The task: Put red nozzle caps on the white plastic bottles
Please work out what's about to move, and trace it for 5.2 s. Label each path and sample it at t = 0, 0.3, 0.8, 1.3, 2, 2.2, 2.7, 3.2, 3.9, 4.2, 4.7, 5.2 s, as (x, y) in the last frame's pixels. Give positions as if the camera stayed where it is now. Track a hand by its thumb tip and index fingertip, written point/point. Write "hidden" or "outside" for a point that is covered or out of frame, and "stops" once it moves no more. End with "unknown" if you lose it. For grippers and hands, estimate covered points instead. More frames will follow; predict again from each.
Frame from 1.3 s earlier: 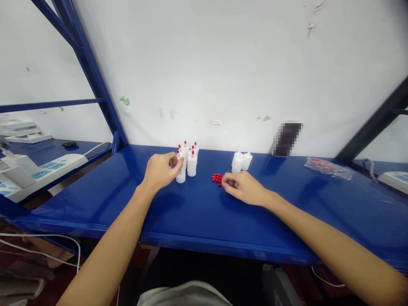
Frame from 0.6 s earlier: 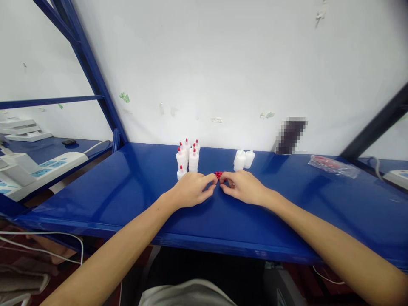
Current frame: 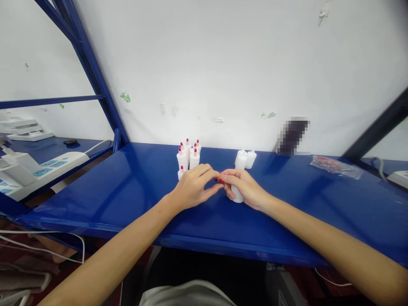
white plastic bottle: (237, 193) (236, 194) hidden hidden (179, 160) (184, 163) (183, 164) hidden hidden hidden hidden hidden
white plastic bottle: hidden hidden hidden hidden hidden hidden hidden (251, 147) (240, 163) (243, 168) (243, 175) (242, 176)
red nozzle cap: (220, 180) (219, 178) hidden hidden (178, 151) (181, 151) hidden hidden hidden hidden hidden hidden
left hand: (221, 184)/(219, 180) (218, 181)/(218, 180) (227, 196)/(228, 194) (225, 197)/(223, 197) (178, 153)/(173, 161) (187, 159)/(180, 165) (190, 161)/(179, 165) (211, 182)/(202, 190) (216, 187)/(218, 175) (216, 187)/(217, 180) (217, 189)/(222, 185) (225, 190)/(227, 189)
right hand: (219, 176)/(221, 183) (221, 178)/(221, 185) (227, 196)/(221, 190) (226, 194)/(218, 193) (224, 177)/(223, 184) (232, 174)/(233, 172) (234, 180)/(229, 177) (257, 137)/(248, 127) (242, 153)/(235, 146) (245, 158)/(239, 150) (244, 168)/(233, 164) (240, 168)/(230, 170)

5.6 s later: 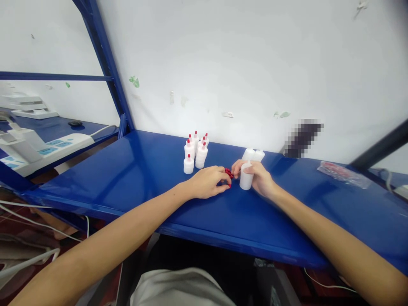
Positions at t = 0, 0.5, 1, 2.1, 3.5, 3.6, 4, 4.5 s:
white plastic bottle: (246, 177) (238, 180) (236, 180) (235, 188) hidden hidden hidden hidden
red nozzle cap: (229, 185) (227, 166) (228, 172) hidden hidden hidden hidden hidden
left hand: (228, 187)/(230, 186) (226, 168)/(228, 166) (228, 175)/(228, 172) (229, 187)/(235, 182) (207, 167)/(202, 173) (217, 179)/(215, 182) (220, 184)/(223, 172) (220, 183)/(223, 175)
right hand: (243, 170)/(236, 174) (228, 175)/(224, 174) (225, 181)/(228, 183) (227, 185)/(230, 196) (237, 169)/(237, 175) (234, 170)/(234, 177) (233, 168)/(233, 176) (229, 167)/(231, 177)

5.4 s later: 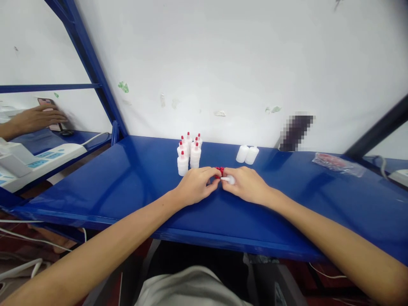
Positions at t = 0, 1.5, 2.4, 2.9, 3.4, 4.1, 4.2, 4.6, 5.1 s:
white plastic bottle: (229, 180) (176, 151) hidden hidden hidden hidden hidden hidden hidden
red nozzle cap: (220, 177) (173, 143) hidden hidden hidden hidden hidden hidden hidden
left hand: (217, 181)/(221, 179) (178, 142)/(175, 145) (202, 166)/(203, 167) (215, 178)/(218, 171) (214, 179)/(221, 170) (216, 180)/(220, 174) (216, 180)/(220, 175) (213, 179)/(218, 171) (217, 182)/(222, 173)
right hand: (223, 181)/(223, 182) (221, 176)/(227, 184) (222, 171)/(224, 181) (223, 169)/(222, 176) (225, 168)/(222, 171) (225, 168)/(223, 178) (225, 167)/(225, 180) stops

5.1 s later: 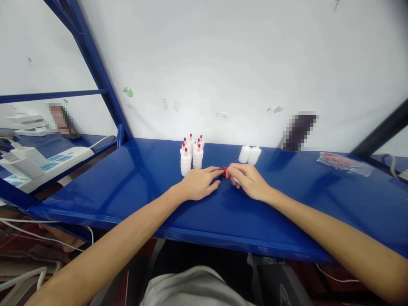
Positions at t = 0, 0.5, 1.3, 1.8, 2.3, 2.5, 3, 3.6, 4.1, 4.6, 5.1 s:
white plastic bottle: (236, 180) (238, 177) (236, 180) (235, 182) (239, 191) (239, 192) (241, 196) (235, 194) (232, 193) (216, 183) (206, 176)
red nozzle cap: hidden hidden hidden (224, 173) hidden hidden hidden hidden hidden hidden (206, 170)
left hand: (220, 182)/(225, 173) (218, 181)/(223, 174) (215, 186)/(219, 181) (221, 178)/(230, 173) (230, 188)/(241, 183) (231, 190)/(242, 188) (234, 196)/(243, 188) (233, 194)/(241, 191) (225, 190)/(238, 186) (219, 182)/(226, 177) (224, 192)/(222, 188)
right hand: (228, 168)/(229, 180) (231, 164)/(231, 177) (226, 169)/(231, 181) (228, 167)/(230, 189) (230, 180)/(234, 195) (230, 185)/(234, 198) (231, 190)/(239, 201) (231, 190)/(241, 201) (228, 180)/(225, 189) (228, 174)/(229, 178) (230, 179)/(229, 176)

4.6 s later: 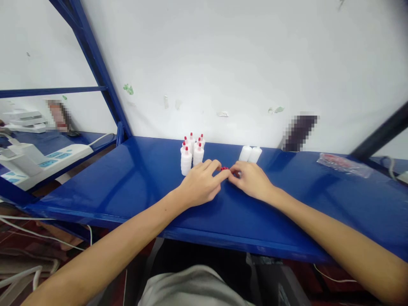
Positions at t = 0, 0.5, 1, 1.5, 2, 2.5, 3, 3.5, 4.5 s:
white plastic bottle: (217, 182) (206, 175) (197, 171) stops
white plastic bottle: hidden hidden hidden hidden hidden (242, 188) hidden hidden (189, 158)
red nozzle cap: hidden (207, 169) (198, 165) stops
left hand: (219, 181)/(227, 176) (225, 192)/(223, 188) (225, 194)/(225, 186) (227, 199)/(217, 201) (221, 185)/(223, 182) (227, 182)/(229, 180) (231, 190)/(232, 189) (232, 191)/(234, 190) (196, 158)/(196, 156)
right hand: (229, 173)/(230, 177) (231, 179)/(229, 176) (231, 179)/(228, 178) (231, 184)/(227, 179) (230, 184)/(229, 186) (229, 172)/(230, 185) (231, 188)/(230, 190) (231, 189)/(230, 193) (235, 171)/(234, 181)

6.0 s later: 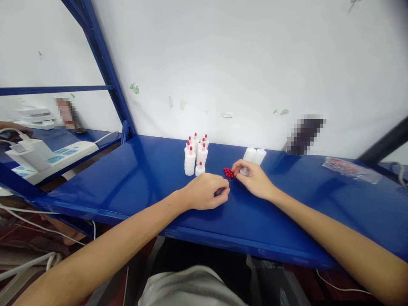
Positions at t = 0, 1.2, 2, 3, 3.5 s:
white plastic bottle: (244, 172) hidden hidden (242, 189) (241, 184)
left hand: (227, 193)/(224, 197) (223, 186)/(231, 185) (224, 186)/(227, 188) (224, 180)/(231, 179) (230, 184)/(239, 181)
right hand: (238, 174)/(233, 174) (242, 172)/(234, 175) (241, 177)/(236, 183) (235, 194)/(232, 192) (236, 190)/(233, 186)

